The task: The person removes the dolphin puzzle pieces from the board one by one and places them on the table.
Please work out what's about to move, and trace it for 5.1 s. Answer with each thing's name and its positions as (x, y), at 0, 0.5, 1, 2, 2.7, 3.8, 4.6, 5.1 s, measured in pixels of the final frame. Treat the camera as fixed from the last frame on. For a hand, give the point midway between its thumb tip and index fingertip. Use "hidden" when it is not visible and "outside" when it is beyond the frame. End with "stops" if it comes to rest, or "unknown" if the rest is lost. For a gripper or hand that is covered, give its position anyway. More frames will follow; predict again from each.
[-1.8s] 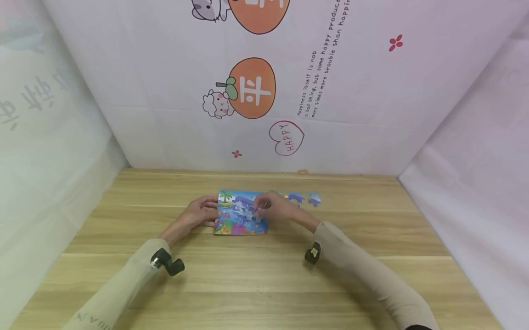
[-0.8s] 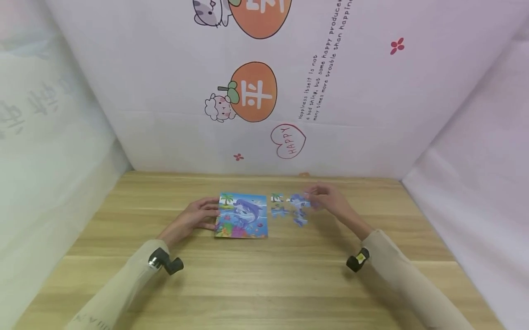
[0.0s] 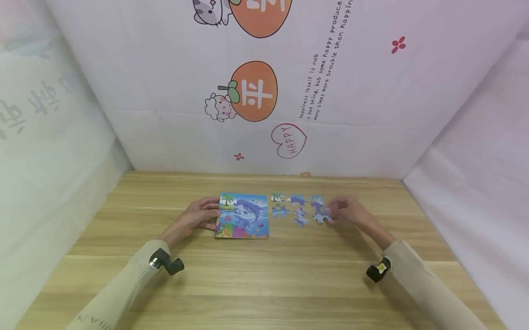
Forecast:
right hand: (334, 211) (331, 215) (330, 216) (328, 204) (293, 206) (233, 223) (234, 223) (237, 221)

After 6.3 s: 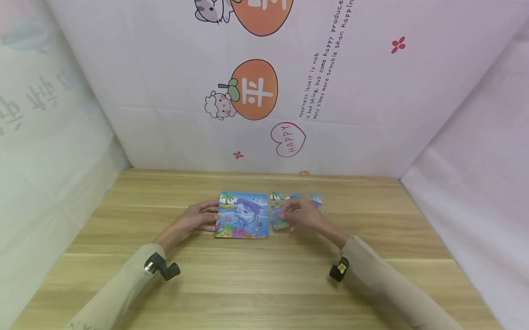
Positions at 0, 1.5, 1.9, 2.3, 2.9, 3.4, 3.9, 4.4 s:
right hand: (285, 216) (289, 224) (284, 215) (263, 218) (245, 228) stops

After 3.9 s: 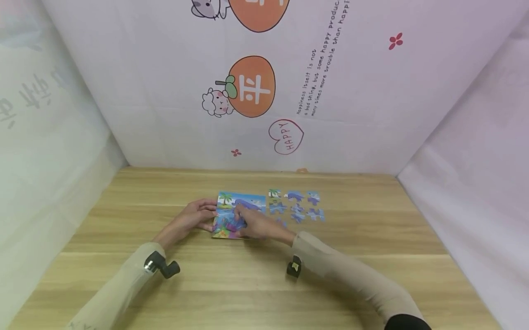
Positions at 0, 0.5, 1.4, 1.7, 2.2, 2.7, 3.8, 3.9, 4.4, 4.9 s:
pink and purple coral puzzle piece: (236, 231) (236, 232) (239, 232) (244, 229) (272, 224) (298, 229) stops
right hand: (241, 228) (242, 229) (249, 226) (253, 225) (280, 218) (306, 225) (315, 232) (315, 232) (309, 224) (278, 218)

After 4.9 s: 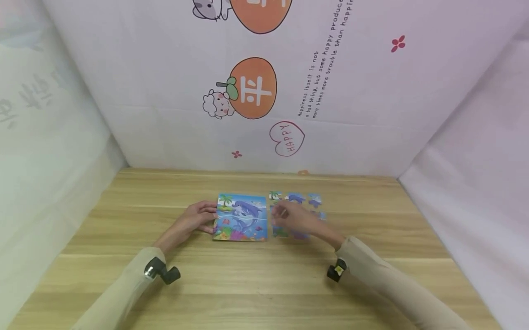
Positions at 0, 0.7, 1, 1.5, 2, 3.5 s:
blue corner puzzle piece: (259, 233) (259, 233) (256, 233) (260, 233) (261, 229) (324, 235)
right hand: (278, 220) (256, 230) (259, 234) (256, 229) (261, 219) (333, 227)

